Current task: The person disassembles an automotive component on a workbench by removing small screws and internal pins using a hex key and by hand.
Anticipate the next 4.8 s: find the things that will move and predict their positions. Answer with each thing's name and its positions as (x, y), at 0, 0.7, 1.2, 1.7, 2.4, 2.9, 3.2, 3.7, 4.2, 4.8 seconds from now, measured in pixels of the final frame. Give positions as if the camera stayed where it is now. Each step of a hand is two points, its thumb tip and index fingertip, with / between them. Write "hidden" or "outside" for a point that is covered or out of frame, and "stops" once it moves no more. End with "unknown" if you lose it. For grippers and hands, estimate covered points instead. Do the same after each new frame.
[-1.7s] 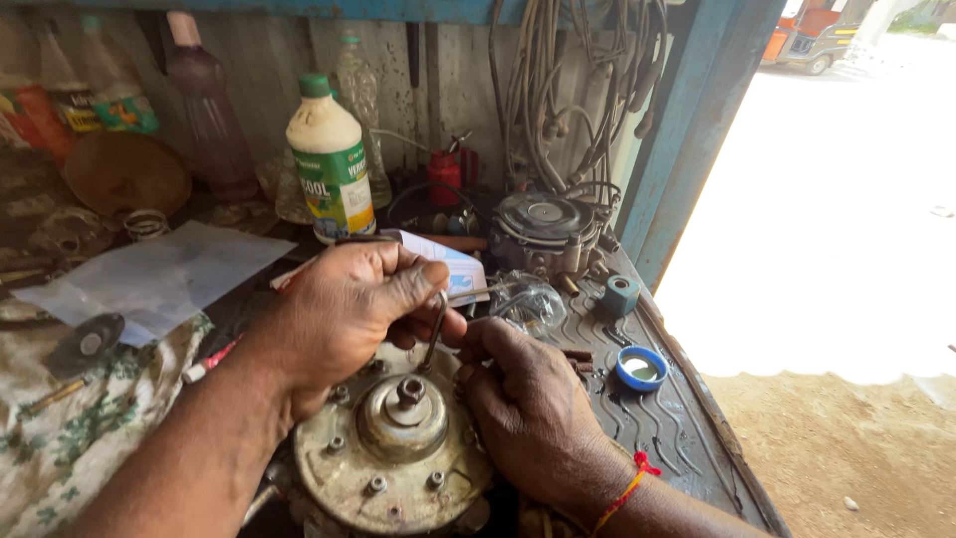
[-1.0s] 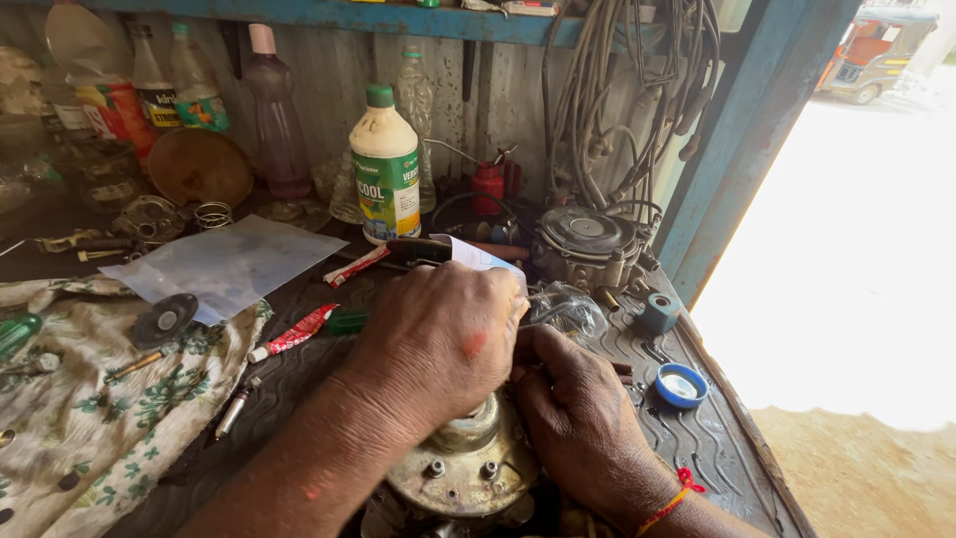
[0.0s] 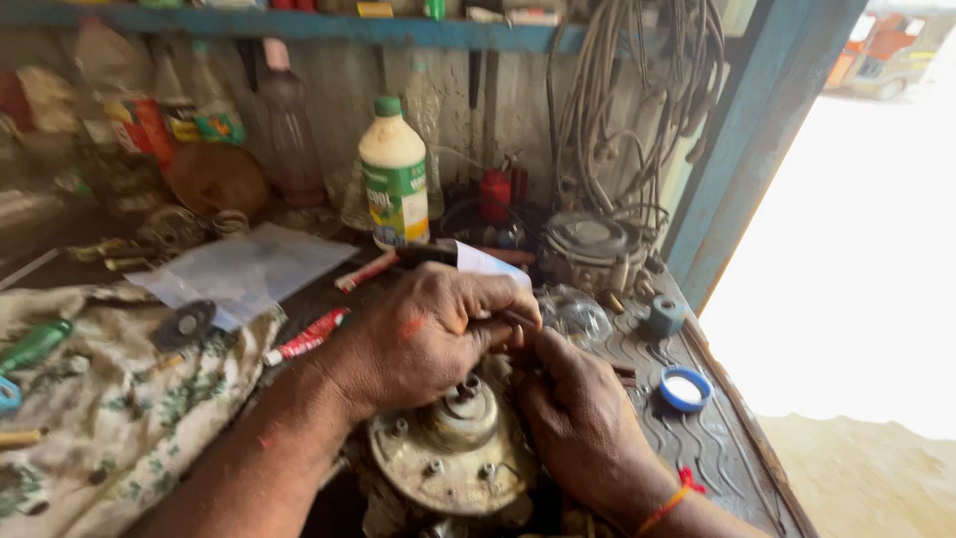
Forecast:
L-shaped metal hex key: (463, 314) (393, 317) (406, 328) (419, 327) (416, 336) stops
left hand: (519, 335)/(531, 330) (401, 313)/(402, 328) (415, 335)/(406, 343) (429, 351)/(411, 350) (463, 361)/(461, 351) (439, 326)/(447, 296) (413, 288)/(427, 309) (437, 357)/(450, 364) (404, 290)/(425, 306) (456, 369)/(454, 358)

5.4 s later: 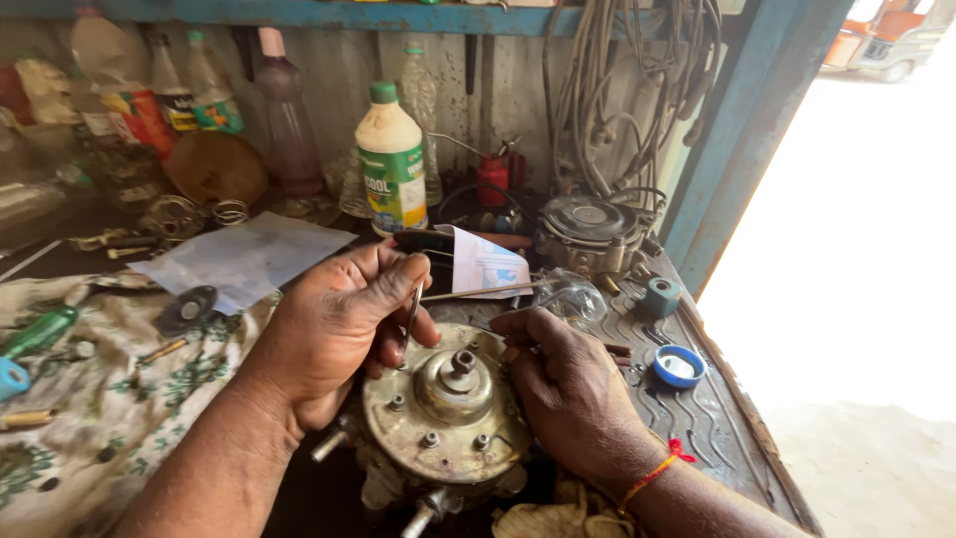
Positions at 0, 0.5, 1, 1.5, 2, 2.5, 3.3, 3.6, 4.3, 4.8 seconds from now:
L-shaped metal hex key: (411, 318) (413, 317) (415, 316) (404, 326) hidden hidden hidden (526, 306) (530, 308) (549, 327)
left hand: (413, 261)/(424, 285) (427, 337)/(438, 351) (390, 279)/(424, 295) (404, 261)/(414, 310) (441, 294)/(388, 322) (431, 324)/(398, 329) (531, 291)/(525, 295) (543, 323)/(534, 316) (546, 325)/(511, 339) (558, 336)/(572, 322)
right hand: (519, 352)/(505, 330) (521, 352)/(506, 329) (523, 353)/(509, 327) (517, 354)/(503, 329) (511, 355)/(499, 331) (519, 356)/(505, 331) (522, 335)/(519, 316) (526, 334)/(522, 312) (526, 339)/(521, 314) (532, 335)/(525, 306)

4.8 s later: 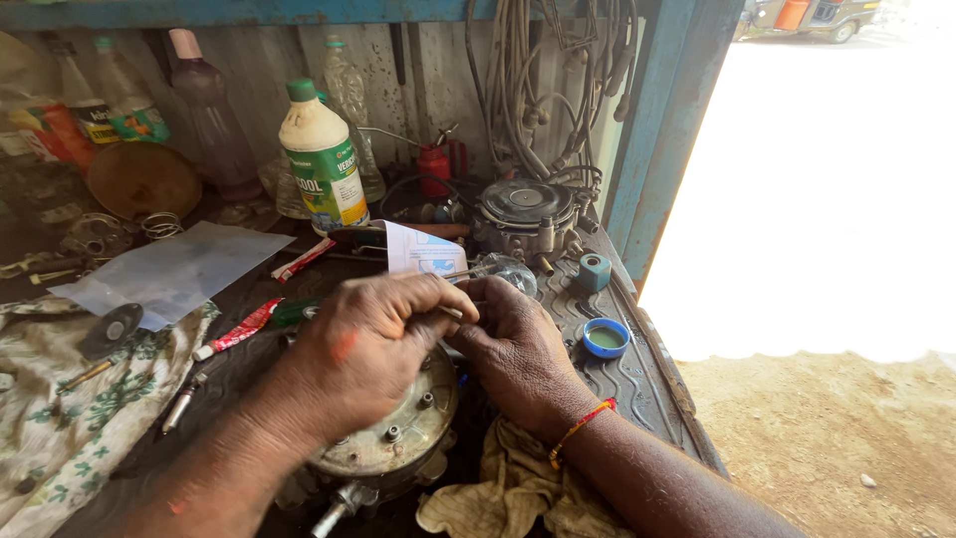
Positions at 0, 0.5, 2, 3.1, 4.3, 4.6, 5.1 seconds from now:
L-shaped metal hex key: (453, 314) hidden hidden (423, 332) (437, 318) (434, 325) (451, 323)
left hand: (461, 321)/(476, 307) (465, 323)/(467, 301) (446, 346)/(442, 341) (444, 347)/(440, 328) stops
right hand: (449, 322)/(445, 294) (453, 320)/(448, 304) (406, 311)/(407, 305) (401, 334)/(420, 290) (453, 293)/(434, 286) (420, 312)/(470, 299) (470, 260)/(446, 282)

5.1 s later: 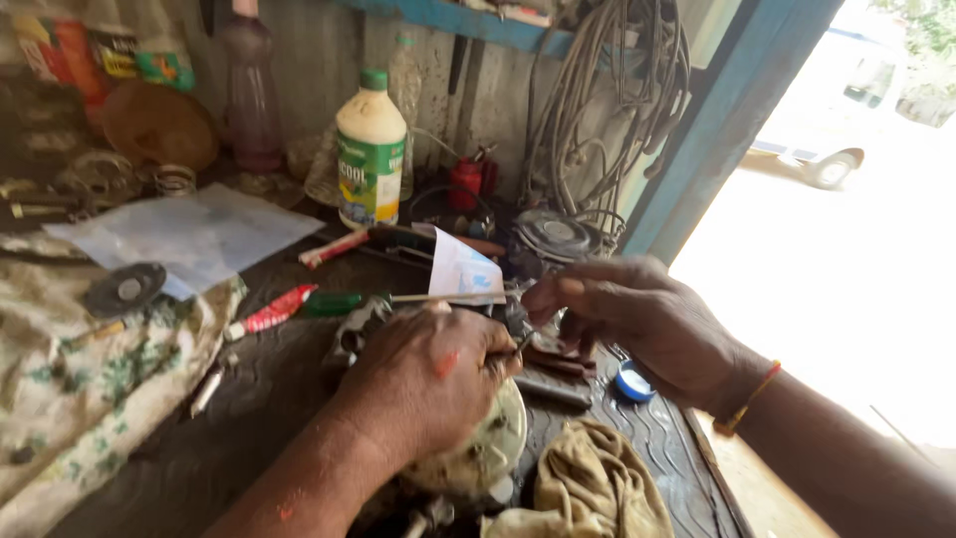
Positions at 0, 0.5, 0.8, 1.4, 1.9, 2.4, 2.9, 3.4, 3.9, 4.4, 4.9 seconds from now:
L-shaped metal hex key: (521, 344) (514, 338) (521, 332) (522, 337) (516, 362) (527, 371) (530, 362) (404, 379) (408, 380) (395, 379) (382, 377)
left hand: (512, 365)/(503, 346) (504, 369)/(476, 351) (489, 384)/(480, 363) (491, 390)/(489, 369) (493, 391)/(490, 359) (422, 317)/(413, 317) (418, 338)/(403, 321) (415, 338)/(402, 329) (417, 338)/(404, 327) (422, 346)/(404, 322) (422, 333)/(409, 322)
right hand: (566, 287)/(530, 303) (567, 332)/(515, 324) (558, 329)/(501, 331) (542, 338)/(512, 340) (534, 338)/(518, 341) (529, 375)/(512, 359) (541, 357)/(533, 340) (427, 354)/(417, 343) (431, 350)/(422, 341) (401, 354)/(386, 343) (430, 351)/(385, 328)

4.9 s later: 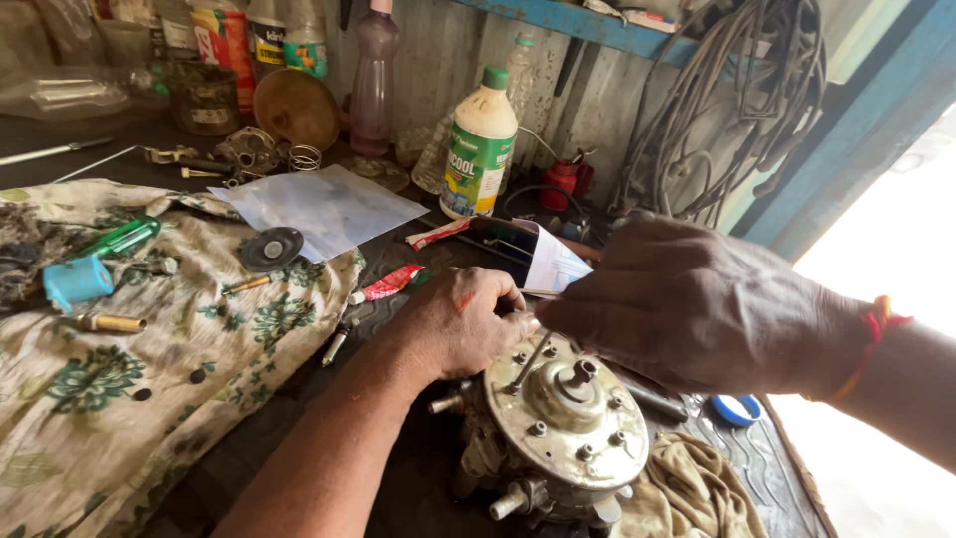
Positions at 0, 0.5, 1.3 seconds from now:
right hand: (579, 341)/(541, 312) (531, 309)/(548, 287) (551, 356)/(588, 319)

